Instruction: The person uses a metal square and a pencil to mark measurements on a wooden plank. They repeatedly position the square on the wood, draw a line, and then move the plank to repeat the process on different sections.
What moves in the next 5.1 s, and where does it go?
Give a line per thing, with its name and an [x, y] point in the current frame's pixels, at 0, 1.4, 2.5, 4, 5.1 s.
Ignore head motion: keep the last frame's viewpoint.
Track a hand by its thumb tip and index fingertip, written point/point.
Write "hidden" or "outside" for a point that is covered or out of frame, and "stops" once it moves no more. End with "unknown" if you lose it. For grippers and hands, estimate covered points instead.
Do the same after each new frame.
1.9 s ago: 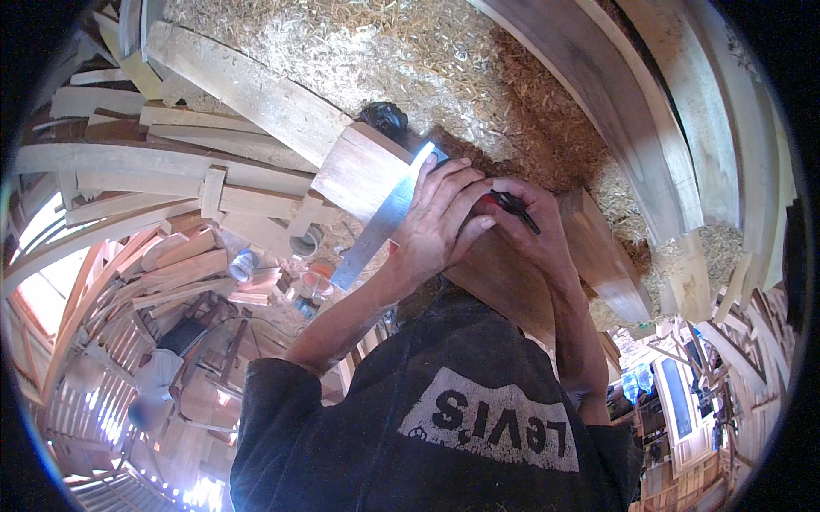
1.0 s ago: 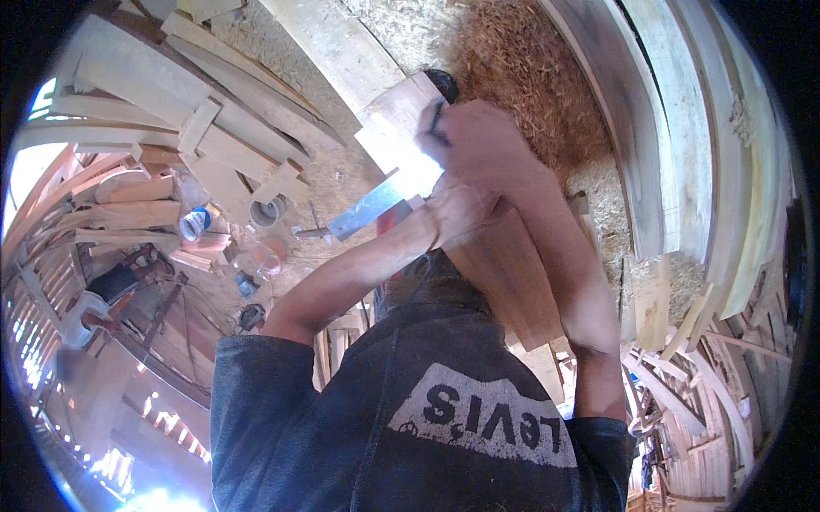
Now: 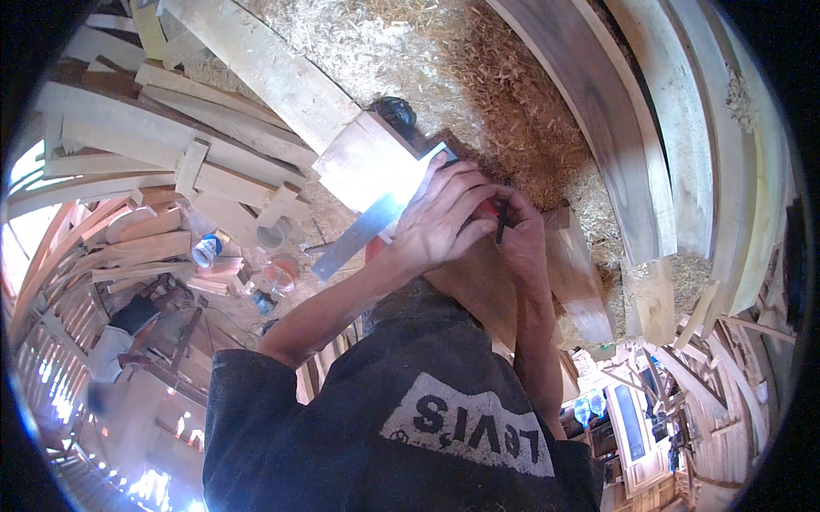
metal try square with red handle: [382, 214] [374, 213] [382, 210] [359, 186] [353, 196]
dark pencil: [500, 224] [505, 175] [538, 183] [478, 185] [483, 129]
left hand: [492, 225]/[491, 188] [485, 214]/[485, 184] [496, 226]/[491, 187] [467, 192]/[466, 162] [474, 185]/[472, 160]
right hand: [482, 214]/[481, 191] [467, 178]/[459, 162] [511, 175]/[507, 148] [454, 188]/[456, 164] [449, 133]/[441, 125]

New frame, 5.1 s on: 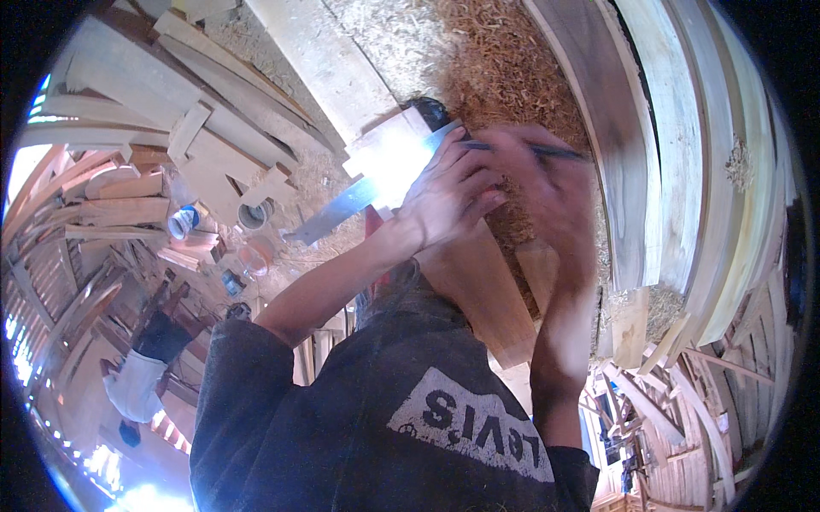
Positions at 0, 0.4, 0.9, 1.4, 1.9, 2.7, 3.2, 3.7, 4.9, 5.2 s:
metal try square with red handle: [374, 187] [369, 192] [354, 203] [382, 184] [596, 417] [410, 456] [411, 448] [422, 442] [566, 303] [551, 296]
dark pencil: [528, 150] [425, 117] [376, 150] [511, 165] [559, 444] hidden hidden hidden hidden hidden
wide reddish wooden plank: [448, 243] [448, 243] [448, 243] [448, 243] [465, 258] [581, 284] [660, 282] [593, 338] hidden hidden
left hand: [495, 197]/[496, 174] [493, 198]/[502, 165] [483, 182]/[488, 145] [485, 240]/[490, 212] [454, 280]/[511, 274] [532, 261]/[602, 259] [609, 234]/[670, 248] [569, 319]/[605, 331] outside unknown
right hand: [498, 146]/[488, 137] [392, 133]/[408, 135] [365, 162]/[381, 151] [490, 198]/[493, 168] [526, 459]/[547, 448] [408, 448]/[405, 446] [414, 440]/[410, 437] [415, 432]/[412, 431] [553, 295]/[566, 321] [544, 151]/[579, 197]

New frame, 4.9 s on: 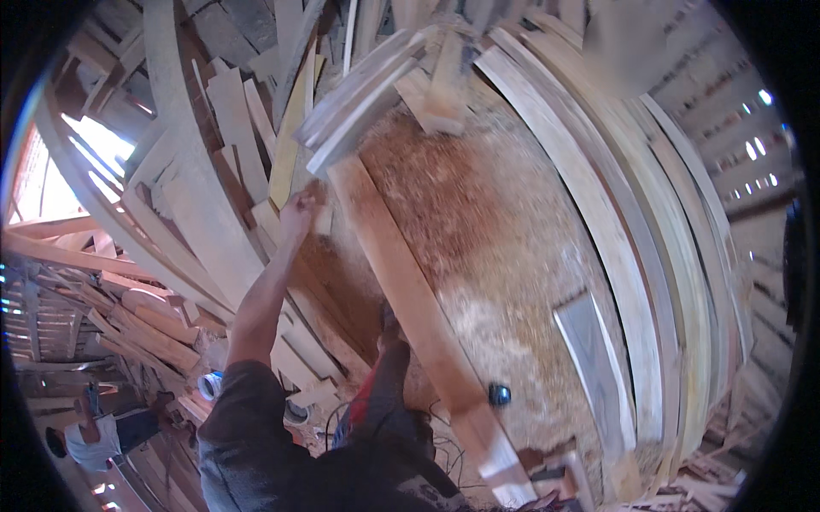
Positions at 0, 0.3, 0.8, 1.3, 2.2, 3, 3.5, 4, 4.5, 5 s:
metal try square with red handle: [577, 480] [567, 480] [550, 478] [532, 476] outside outside outside outside outside [554, 500]
wooden plank with a knot: [359, 87] [362, 75] [367, 75] [320, 169] outside [576, 484] [552, 463] [521, 492] [510, 511] [519, 511]
left hand: [312, 198]/[304, 194] [355, 115]/[336, 97] [373, 108]/[357, 77] [288, 181]/[315, 178] outside/[563, 481] [606, 466]/[624, 418] [535, 366]/[571, 363] [496, 385]/[517, 380] [464, 425]/[478, 420] [485, 451]/[458, 432]
right hand: [568, 478]/[577, 489] [564, 413]/[582, 429] [556, 388]/[582, 408] [539, 453]/[563, 466] outside outside outside outside outside outside

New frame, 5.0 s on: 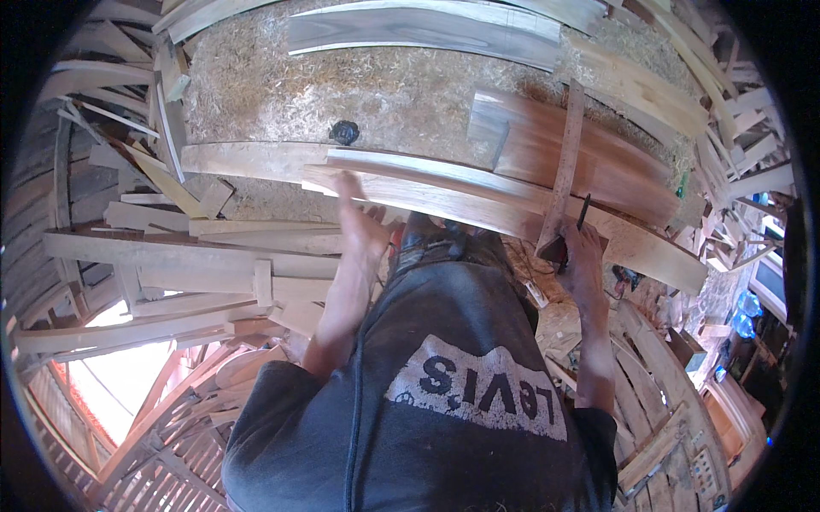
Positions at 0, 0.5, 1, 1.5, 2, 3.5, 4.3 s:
metal try square with red handle: [565, 173] [622, 270] [615, 271] [634, 286] [636, 276] [629, 251] [611, 383]
wooden plank with a knot: [436, 201] [453, 215] [437, 242] [454, 228] [452, 199] [462, 185] [462, 187]
grey plank with pale edges: [425, 28] [425, 28] [425, 28] [425, 28] [425, 28] [425, 28] outside
left hand: [336, 178]/[359, 194] [378, 179]/[386, 176] [325, 247]/[350, 212] [303, 229]/[336, 187] [304, 205]/[337, 149] [313, 116]/[292, 108] [385, 37]/outside
right hand: [562, 258]/[559, 218] [594, 259]/[618, 238] [572, 278]/[585, 271] [588, 278]/[603, 268] [602, 256]/[606, 267] [594, 238]/[602, 246] [578, 351]/[575, 360]

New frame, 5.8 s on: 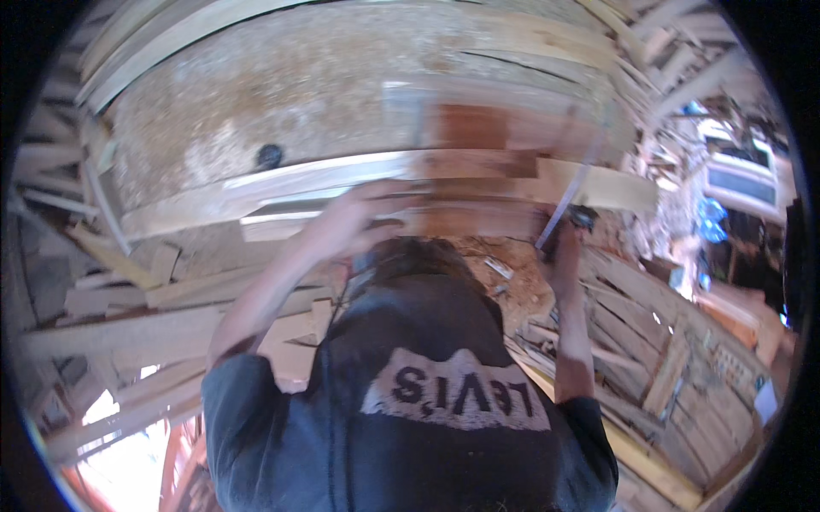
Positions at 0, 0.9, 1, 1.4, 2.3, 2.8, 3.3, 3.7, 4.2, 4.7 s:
metal try square with red handle: [570, 195] [551, 196] [554, 190] [568, 186] [524, 204] [539, 185] [524, 176] [537, 195] [561, 193] [577, 208]
pale planed wooden plank: [410, 215] [399, 200] [397, 197] [387, 200] [378, 195] [359, 177] [354, 178] [365, 198] [388, 198] [413, 196]
wooden plank with a knot: [391, 170] [398, 175] [394, 173] [373, 172] [384, 162] [375, 146] [375, 148] [377, 166] [372, 173] [382, 169]
left hand: [396, 227]/[417, 197] [219, 211]/[230, 201] [230, 209]/[236, 203] [237, 206]/[246, 200] [211, 217]/[234, 201] [183, 215]/[215, 201] [196, 201]/[220, 192] [199, 210]/[210, 193] [220, 221]/[240, 202] [255, 206]/[262, 194]
right hand: [549, 225]/[541, 210] [502, 212]/[528, 210] [504, 207]/[531, 202] [517, 209]/[544, 203] [487, 203]/[519, 187] [480, 206]/[512, 190] [476, 204]/[498, 191] [480, 208]/[506, 205] [519, 204]/[534, 206] [550, 196]/[567, 192]

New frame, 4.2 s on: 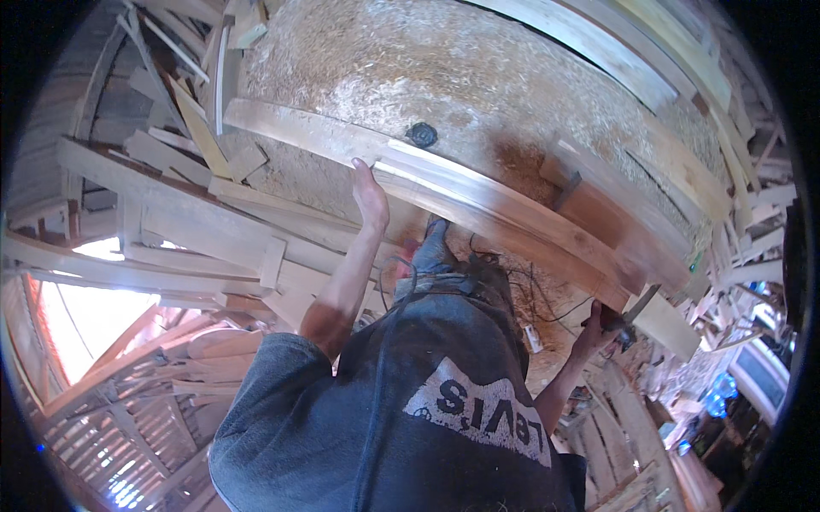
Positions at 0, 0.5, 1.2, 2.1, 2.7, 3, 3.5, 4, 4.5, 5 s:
metal try square with red handle: [635, 311] [641, 331] [649, 324] [630, 339] [620, 417] [639, 439] [617, 311] [606, 249] stops
pale planed wooden plank: [500, 233] [528, 248] [528, 253] [507, 253] [504, 230] stops
wooden plank with a knot: [510, 207] [520, 210] [517, 211] [516, 215] [544, 217] stops
left hand: [351, 162]/[374, 156] [393, 170]/[402, 163] [417, 203]/[377, 144] [404, 204]/[403, 138] [563, 297]/[606, 274] [618, 331]/[650, 312] [514, 240]/[555, 207] [536, 294]/[589, 289] stops
right hand: [600, 302]/[609, 309] [628, 309]/[640, 313] [636, 315]/[639, 318] [617, 313]/[628, 327] [610, 396]/[609, 399] [593, 464]/[604, 437] [584, 364]/[580, 344] [571, 293]/[562, 285] [576, 295]/[566, 289] [576, 295]/[567, 288]

